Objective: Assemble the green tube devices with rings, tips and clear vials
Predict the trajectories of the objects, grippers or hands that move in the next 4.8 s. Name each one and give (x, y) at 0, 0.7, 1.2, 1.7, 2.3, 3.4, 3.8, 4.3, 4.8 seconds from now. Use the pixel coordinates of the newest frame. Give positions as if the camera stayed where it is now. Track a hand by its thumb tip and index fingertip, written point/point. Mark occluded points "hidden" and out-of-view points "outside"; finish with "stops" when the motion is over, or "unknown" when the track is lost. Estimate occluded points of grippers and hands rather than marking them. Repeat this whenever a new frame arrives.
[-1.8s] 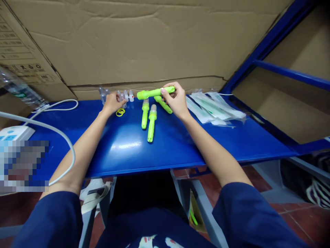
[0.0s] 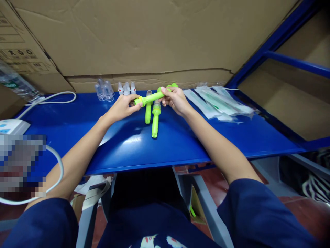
green tube: (153, 98) (141, 102) (164, 83) (163, 99) (165, 101) stops
green tube: (155, 122) (155, 122) (155, 122) (155, 122) (155, 122) (156, 122) (162, 118) (157, 116) (154, 110)
clear vial: (157, 102) (157, 102) (157, 102) (157, 102) hidden (157, 102) (156, 99) (158, 98) (136, 95)
yellow ring: hidden (128, 97) (113, 91) (120, 103) (125, 102) (122, 104) (123, 104) (120, 103) hidden
left hand: (142, 105)/(141, 104) (126, 100)/(125, 102) (112, 89)/(106, 94) (122, 101)/(121, 99) (132, 100)/(128, 92) (123, 102)/(122, 98) (124, 98)/(125, 93) (144, 116)/(149, 109) (140, 106)/(139, 90)
right hand: (159, 86)/(161, 93) (140, 108)/(152, 105) (168, 86)/(177, 85) (164, 106)/(168, 100) (143, 107)/(146, 106) (151, 111)/(158, 112) (156, 108)/(161, 116) (153, 112)/(159, 121) (148, 110)/(152, 111)

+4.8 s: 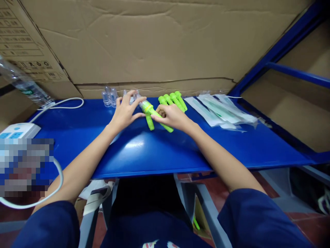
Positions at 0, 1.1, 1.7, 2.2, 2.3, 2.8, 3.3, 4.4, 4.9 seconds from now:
green tube: (158, 118) (158, 101) (157, 100) (160, 100) (161, 99) (171, 91) (166, 95) (163, 98) (159, 100)
clear vial: (141, 103) (133, 107) (133, 110) (134, 112) (134, 113) (129, 103) hidden (111, 107) (110, 106)
left hand: (144, 113)/(144, 98) (134, 107)/(131, 107) (138, 109)/(140, 102) (142, 110)/(141, 108) (141, 110)/(141, 109) (134, 106)/(135, 100) unknown
right hand: (152, 117)/(156, 118) (162, 100)/(166, 96) (163, 98)/(165, 93) (168, 96)/(168, 89) (170, 94)/(170, 87) (179, 86)/(179, 82) (170, 90)/(171, 86) (167, 93)/(169, 90) (165, 95)/(167, 92)

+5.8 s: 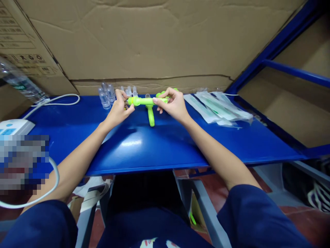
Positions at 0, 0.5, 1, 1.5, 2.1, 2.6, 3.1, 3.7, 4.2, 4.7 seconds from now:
green tube: (148, 101) (143, 104) (142, 101) (167, 90) (156, 103) (160, 106) stops
green tube: (151, 114) (151, 114) (151, 114) (151, 114) (151, 114) (150, 112) (154, 111) (153, 102) (160, 92) (165, 90)
clear vial: (148, 96) (148, 96) (148, 96) (148, 96) (148, 96) (139, 101) (132, 108) (130, 109) (131, 107) (118, 97)
small white tip: hidden hidden hidden hidden hidden hidden (136, 109) (134, 108) (135, 106) (126, 96)
yellow ring: (130, 101) (131, 99) (126, 99) (129, 108) (128, 108) (130, 110) stops
left hand: (135, 106)/(131, 94) (130, 102)/(130, 103) (126, 100)/(125, 102) (127, 108)/(125, 109) (131, 111)/(126, 105) (136, 111)/(134, 103) (141, 115)/(139, 106) (136, 107)/(130, 114) (136, 106)/(131, 111) (123, 98)/(119, 95)
right hand: (151, 100)/(161, 100) (142, 106)/(154, 108) (148, 102)/(158, 102) (168, 87)/(177, 91) (154, 105)/(160, 106) (149, 118)/(149, 107) (154, 110)/(158, 111) (158, 101)/(162, 100) (167, 87)/(167, 84) (171, 82)/(168, 77)

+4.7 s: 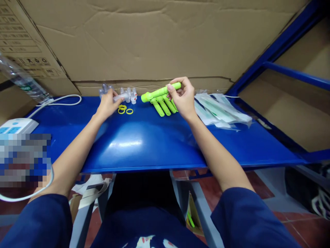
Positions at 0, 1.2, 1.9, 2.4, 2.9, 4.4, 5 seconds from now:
green tube: (161, 92) (156, 99) (153, 103) (153, 104) (147, 104) (151, 105) (151, 106)
clear vial: (118, 98) (112, 98) stops
yellow ring: hidden hidden (138, 111) (138, 112) (132, 101) (122, 108) (117, 104)
left hand: (122, 99)/(119, 96) (118, 96)/(110, 91) (146, 112)/(141, 117) (144, 114)/(142, 117) (134, 104)/(135, 103) (123, 109)/(121, 107) (126, 111)/(117, 103)
right hand: (167, 84)/(166, 80) (156, 92)/(158, 88) (160, 91)/(161, 95) (158, 93)/(162, 96) (143, 105)/(151, 100) (154, 110)/(153, 106) (153, 114)/(152, 108)

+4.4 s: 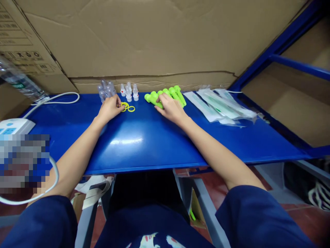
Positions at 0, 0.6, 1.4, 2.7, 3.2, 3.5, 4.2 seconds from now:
green tube: (154, 102) (153, 103) (153, 101) (150, 99) (153, 102) (156, 109) (158, 112)
yellow ring: (123, 105) (117, 102) (127, 105) (129, 105) (130, 102) (130, 102) (134, 100)
left hand: (123, 107)/(122, 105) (127, 109)/(117, 100) (130, 109)/(126, 110) (129, 106)/(126, 107) (127, 103)/(127, 107) (130, 103)/(130, 104) (136, 102)/(137, 103)
right hand: (157, 107)/(156, 103) (156, 111)/(154, 105) (156, 107)/(154, 105) (154, 102)/(152, 95) (154, 106)/(155, 111) (151, 111)/(155, 113) (149, 111)/(155, 110)

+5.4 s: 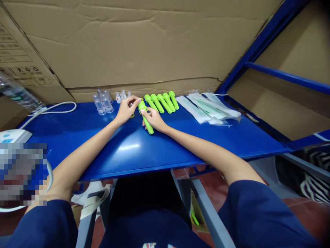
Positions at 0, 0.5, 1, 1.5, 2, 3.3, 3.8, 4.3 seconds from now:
left hand: (141, 98)/(141, 103) (145, 101)/(144, 104) (143, 104)/(143, 105) (144, 106)/(144, 104) (143, 104)/(143, 103) (145, 107)/(145, 105) stops
right hand: (136, 108)/(143, 113) (138, 109)/(143, 99) (138, 113)/(142, 102) (138, 113)/(142, 100) (138, 109)/(142, 102) (140, 113)/(144, 104) stops

